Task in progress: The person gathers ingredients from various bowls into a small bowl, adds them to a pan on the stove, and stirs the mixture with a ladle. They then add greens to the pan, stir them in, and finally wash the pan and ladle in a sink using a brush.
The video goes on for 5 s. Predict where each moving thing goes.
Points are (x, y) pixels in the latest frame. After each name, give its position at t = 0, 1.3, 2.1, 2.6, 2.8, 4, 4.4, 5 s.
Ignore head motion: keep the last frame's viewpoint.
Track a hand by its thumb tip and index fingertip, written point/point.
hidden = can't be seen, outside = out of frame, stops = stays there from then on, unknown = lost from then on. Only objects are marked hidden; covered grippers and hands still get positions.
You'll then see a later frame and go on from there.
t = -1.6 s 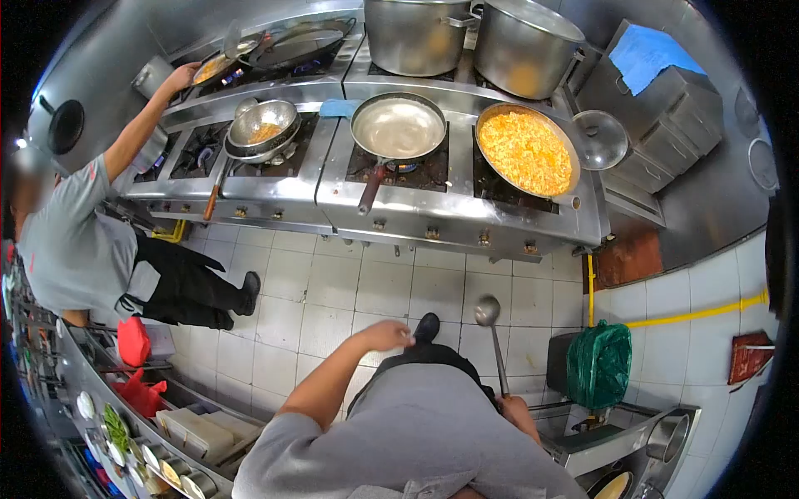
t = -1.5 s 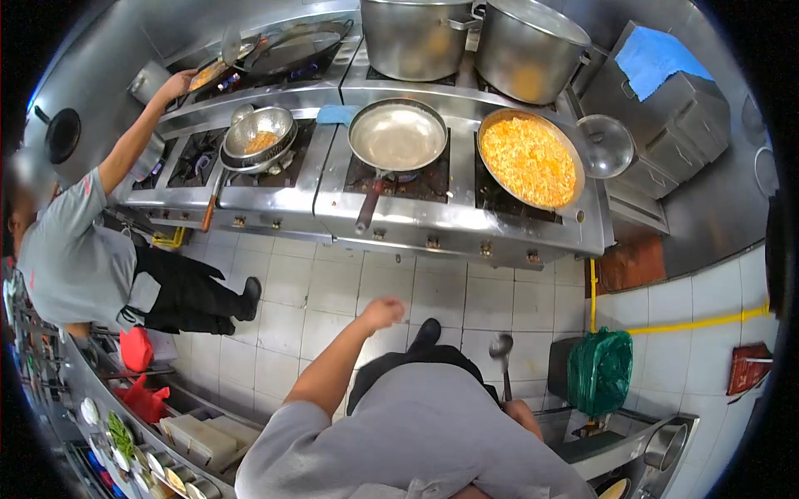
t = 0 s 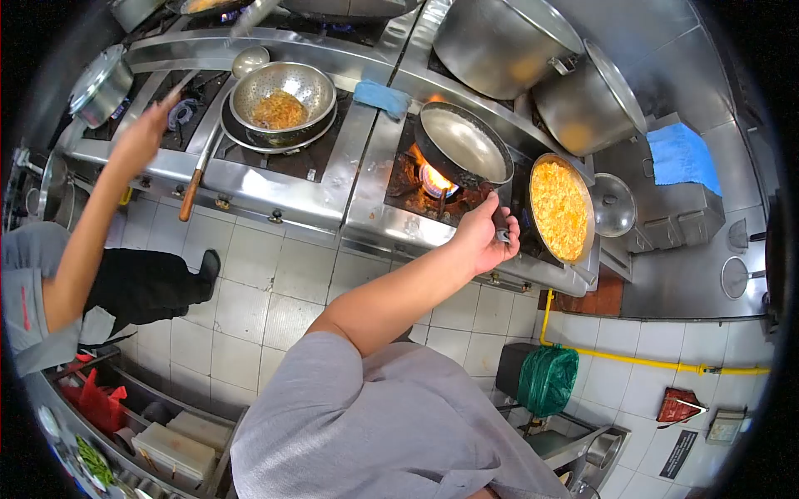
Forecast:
steel ladle with wooden handle: hidden (522, 287) (391, 386) (275, 490) hidden hidden hidden hidden
frying pan with dark red handle: (464, 146) (454, 160) (454, 160) (454, 160) hidden hidden hidden hidden
small steel bowl with minced seasoning: hidden hidden (83, 465) (83, 465) (83, 465) (83, 465) (79, 459) (66, 432)
left hand: (490, 192)/(505, 210) (330, 424)/(318, 416) (251, 495)/(239, 489) (218, 498)/(211, 493) (191, 486)/(180, 486) (177, 480)/(189, 483) (179, 483)/(193, 488) outside
right hand: (484, 413)/(488, 418) (482, 327)/(477, 325) (413, 299)/(446, 272) (218, 457)/(197, 440) (193, 453)/(180, 441) (75, 440)/(81, 441) (73, 446)/(74, 442) (64, 420)/(68, 419)

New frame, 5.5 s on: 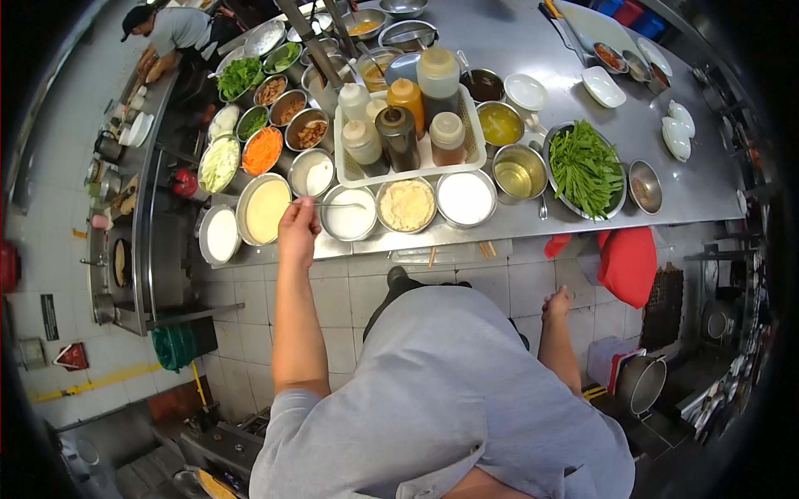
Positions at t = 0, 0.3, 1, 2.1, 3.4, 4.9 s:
long metal spoon: (336, 205) (352, 201) (326, 205) (465, 149) (395, 198) (421, 169)
left hand: (305, 198)/(309, 195) (350, 199)/(347, 198) (284, 194)/(295, 200) (461, 136)/(467, 138) (405, 195)/(402, 197) (375, 144)/(392, 151)
right hand: (564, 281)/(557, 287) (532, 302)/(538, 304) (519, 316)/(525, 318) (520, 333)/(523, 336) stops

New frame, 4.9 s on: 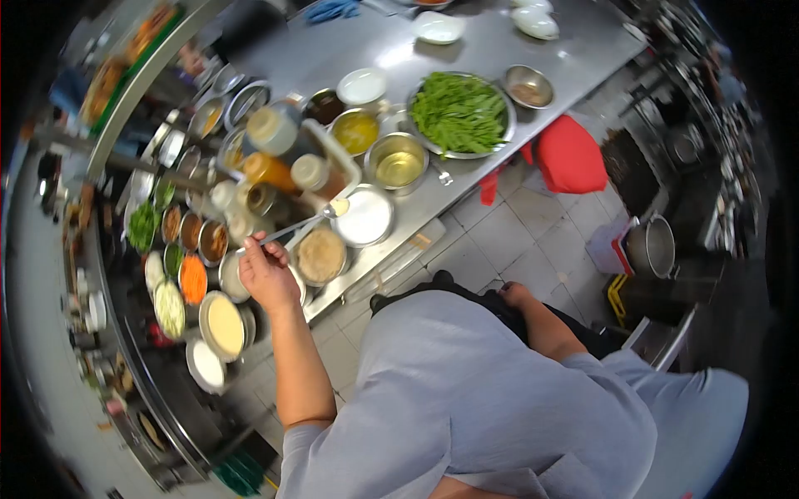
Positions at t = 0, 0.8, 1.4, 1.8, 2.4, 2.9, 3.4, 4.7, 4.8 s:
long metal spoon: (303, 223) (438, 76) (333, 139) (261, 261) (230, 293) (215, 306) (230, 290) (433, 70) (437, 66)
left hand: (244, 236)/(261, 232) (423, 68)/(426, 71) (284, 151)/(301, 146) (226, 282)/(239, 273) (213, 295)/(222, 294) (198, 315)/(205, 310) (209, 300)/(217, 297) (401, 63)/(410, 67) (410, 57)/(414, 60)
right hand: (496, 290)/(503, 289) (503, 280)/(509, 279) (507, 291)/(512, 291) (487, 276)/(494, 276) (486, 291)/(492, 290) (483, 293)/(489, 291) (478, 287)/(488, 285) (505, 296)/(509, 296) (504, 295)/(508, 295)

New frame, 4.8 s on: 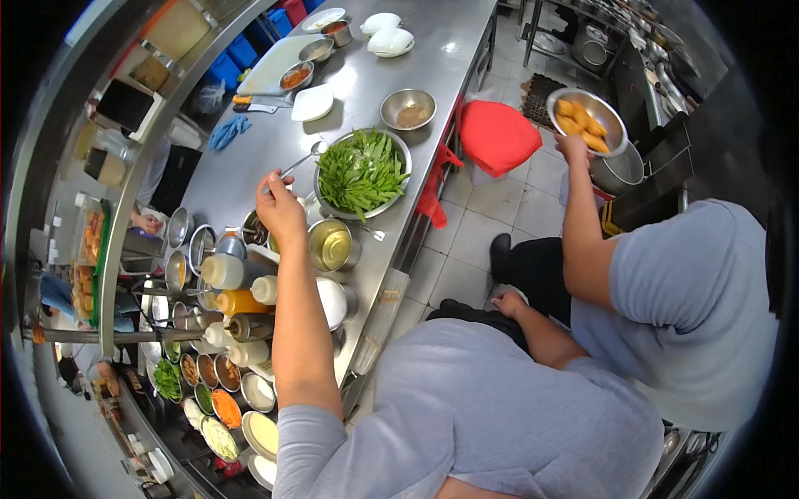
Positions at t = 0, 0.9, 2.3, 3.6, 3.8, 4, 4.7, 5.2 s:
long metal spoon: (298, 163) (261, 289) (270, 418) hidden hidden hidden hidden hidden
left hand: (274, 172)/(281, 169) (249, 323)/(253, 311) (267, 421)/(265, 419) (409, 412)/(408, 408) (409, 416)/(412, 409) (402, 426)/(405, 419) (411, 441)/(409, 431) (392, 452)/(394, 441)
right hand: (492, 298)/(498, 296) (458, 326)/(456, 324) (463, 432)/(469, 428) (454, 495)/(453, 491) (433, 488)/(434, 483) (413, 497)/(417, 491) outside outside

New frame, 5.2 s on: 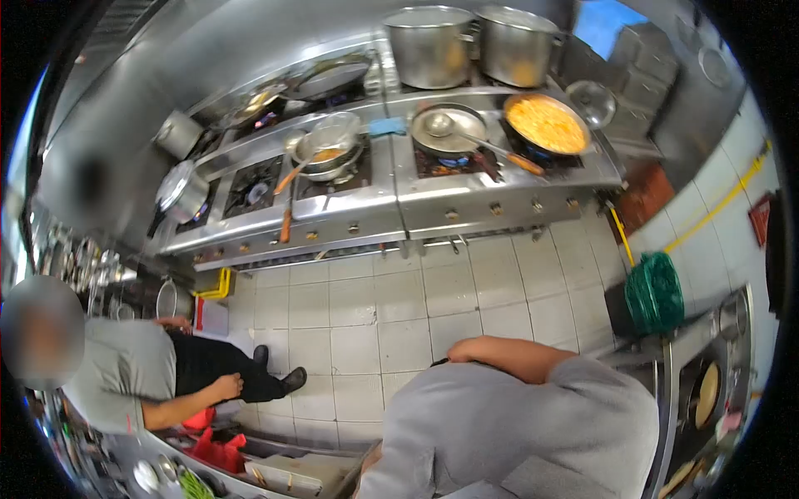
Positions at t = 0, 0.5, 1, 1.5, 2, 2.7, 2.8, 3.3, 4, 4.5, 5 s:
left hand: (397, 432)/(393, 431) (389, 409)/(386, 409) (399, 442)/(393, 435) (432, 365)/(432, 359) (436, 351)/(439, 352) (428, 342)/(430, 345) (428, 343)/(432, 347) (423, 341)/(429, 345) (381, 383)/(388, 379) (381, 446)/(381, 447) (376, 447)/(375, 444)

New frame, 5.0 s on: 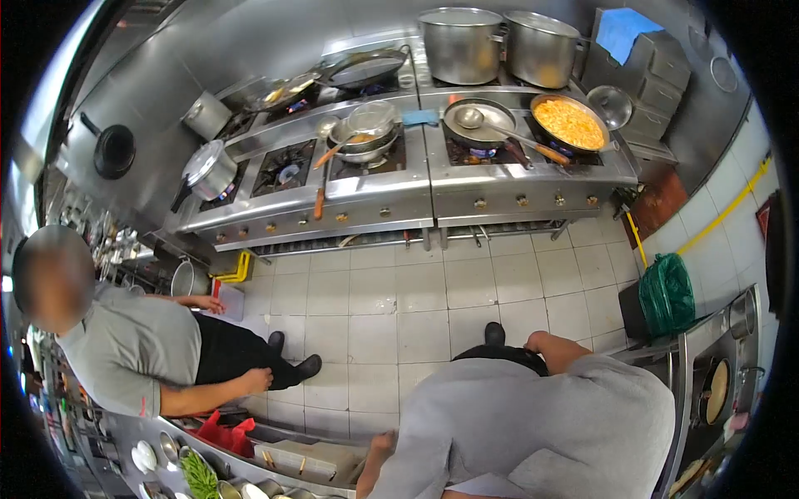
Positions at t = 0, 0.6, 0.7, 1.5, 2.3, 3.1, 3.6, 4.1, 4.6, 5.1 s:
steel ladle with wooden handle: (503, 131) (503, 131) (503, 131) (504, 137) (506, 133) (520, 132) (505, 132) (495, 128) stops
left hand: (395, 431)/(394, 428) (455, 361)/(450, 365) (462, 359)/(457, 362) (459, 344)/(454, 349) (437, 373)/(437, 376) (438, 366)/(437, 371) (442, 384)/(434, 392) (451, 407)/(449, 416) (412, 430)/(419, 436) (391, 422)/(398, 427)
right hand: (519, 345)/(529, 345) (555, 121)/(559, 123) (546, 128)/(544, 137) (524, 152)/(523, 159) (543, 150)/(539, 148) (538, 149)/(536, 143) (535, 145)/(525, 150) (488, 315)/(487, 314) (461, 335)/(469, 332) (431, 338)/(445, 338)

